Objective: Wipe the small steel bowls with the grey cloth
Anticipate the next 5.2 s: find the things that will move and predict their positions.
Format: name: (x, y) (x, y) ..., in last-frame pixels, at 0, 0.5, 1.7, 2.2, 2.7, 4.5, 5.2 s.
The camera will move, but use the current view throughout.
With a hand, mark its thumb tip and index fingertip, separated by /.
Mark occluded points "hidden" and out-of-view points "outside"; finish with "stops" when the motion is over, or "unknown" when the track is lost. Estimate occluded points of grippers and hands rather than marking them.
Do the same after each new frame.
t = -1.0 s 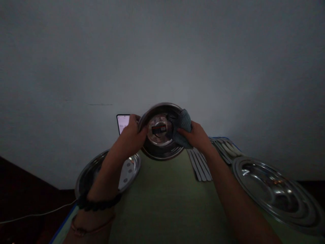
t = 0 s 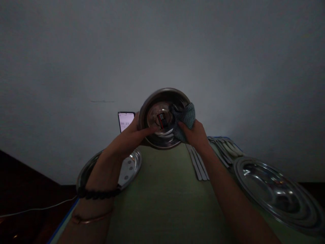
small steel bowl: (165, 119) (166, 148) (156, 115) (163, 142) (161, 119) (158, 139) (154, 117)
grey cloth: (185, 121) (177, 121) (178, 123) (181, 121) (184, 115) (178, 120) (175, 121)
left hand: (159, 126)/(155, 113) (160, 144)/(167, 138) (145, 119)/(143, 110) (159, 127)/(164, 121) (143, 111)/(141, 100) (147, 121)/(148, 125) (144, 108)/(141, 106)
right hand: (180, 122)/(182, 122) (174, 128)/(176, 124) (178, 120)/(181, 122) (177, 124)/(185, 121) (182, 114)/(185, 119) (177, 121)/(183, 123) (180, 118)/(180, 124)

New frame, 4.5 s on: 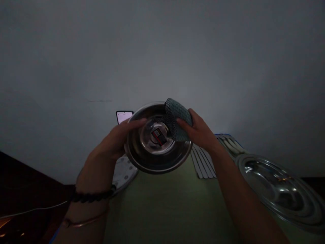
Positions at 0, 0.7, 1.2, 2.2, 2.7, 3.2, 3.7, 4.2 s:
small steel bowl: (158, 138) (154, 115) (165, 138) (160, 122) (164, 134) (158, 107) (162, 114) (158, 115)
grey cloth: (178, 118) (175, 119) (186, 116) (184, 113) (185, 112) (175, 119) (191, 104) (185, 111)
left hand: (146, 120)/(148, 124) (142, 106)/(140, 104) (157, 125)/(160, 120) (150, 115)/(150, 104) (158, 117)/(163, 115) (151, 113)/(143, 101) (133, 103)/(144, 101) unknown
right hand: (178, 119)/(183, 121) (180, 116)/(181, 122) (184, 118)/(192, 122) (185, 116)/(188, 119) (184, 113)/(185, 112) (174, 118)/(171, 119) (190, 108)/(189, 113) (181, 116)/(181, 115)

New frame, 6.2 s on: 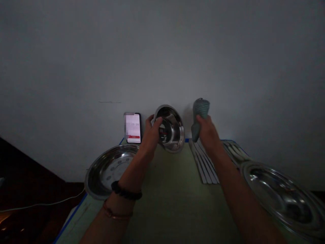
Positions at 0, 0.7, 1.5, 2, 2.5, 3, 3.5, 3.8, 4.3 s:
small steel bowl: (169, 129) (181, 134) (170, 132) (169, 130) (170, 126) (166, 131) (164, 135) (163, 137) (162, 138)
grey cloth: (200, 115) (180, 131) (165, 136) (166, 139) (168, 132) (169, 135) (168, 138) (167, 139) (166, 140)
left hand: (161, 116)/(157, 115) (162, 115)/(172, 114) (152, 115)/(162, 118) (151, 116)/(162, 119) unknown
right hand: (195, 117)/(187, 115) (162, 141)/(161, 126) (157, 147)/(152, 142) (167, 154)/(160, 148) (169, 143)/(166, 145) (167, 145)/(167, 147) (166, 148)/(165, 148) (166, 149)/(163, 148) (165, 150)/(162, 148)

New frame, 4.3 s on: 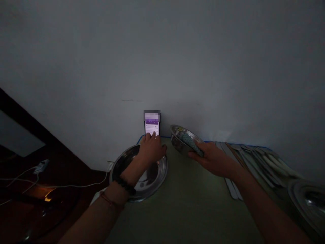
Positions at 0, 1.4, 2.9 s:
left hand: (164, 144)/(158, 141) (151, 144)/(152, 135) (149, 141)/(147, 135)

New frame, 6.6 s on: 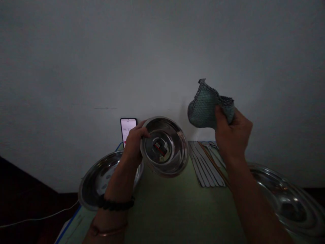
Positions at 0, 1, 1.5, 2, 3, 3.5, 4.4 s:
small steel bowl: (164, 146) (163, 137) (172, 147) (168, 127) (159, 127) (170, 143) (164, 120)
grey cloth: (208, 108) (182, 132) (186, 126) (187, 129) (178, 137) (195, 131) (187, 129)
left hand: (150, 135)/(157, 124) (149, 133)/(155, 111) (165, 132)/(169, 125) (159, 126)/(157, 118) (147, 124)/(150, 122) (165, 134)/(164, 123) (153, 123)/(150, 116)
right hand: (215, 109)/(209, 107) (179, 126)/(178, 133) (185, 130)/(189, 130) (184, 130)/(185, 126) (177, 130)/(175, 140) (190, 133)/(188, 134) (181, 128)/(181, 129)

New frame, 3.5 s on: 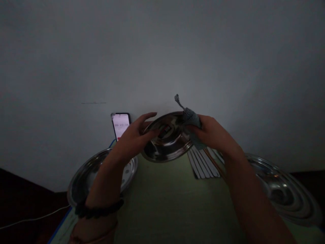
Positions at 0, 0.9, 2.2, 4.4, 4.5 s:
small steel bowl: (167, 137) (159, 113) (156, 122) (162, 127) (164, 127)
grey cloth: (192, 124) (184, 122) (184, 119) (186, 111) (191, 110)
left hand: (161, 128)/(159, 116) (147, 116)/(143, 108) unknown
right hand: (187, 126)/(185, 127) (178, 121)/(177, 122) (178, 118)/(177, 118) (184, 113)/(185, 118) (190, 110)/(190, 114)

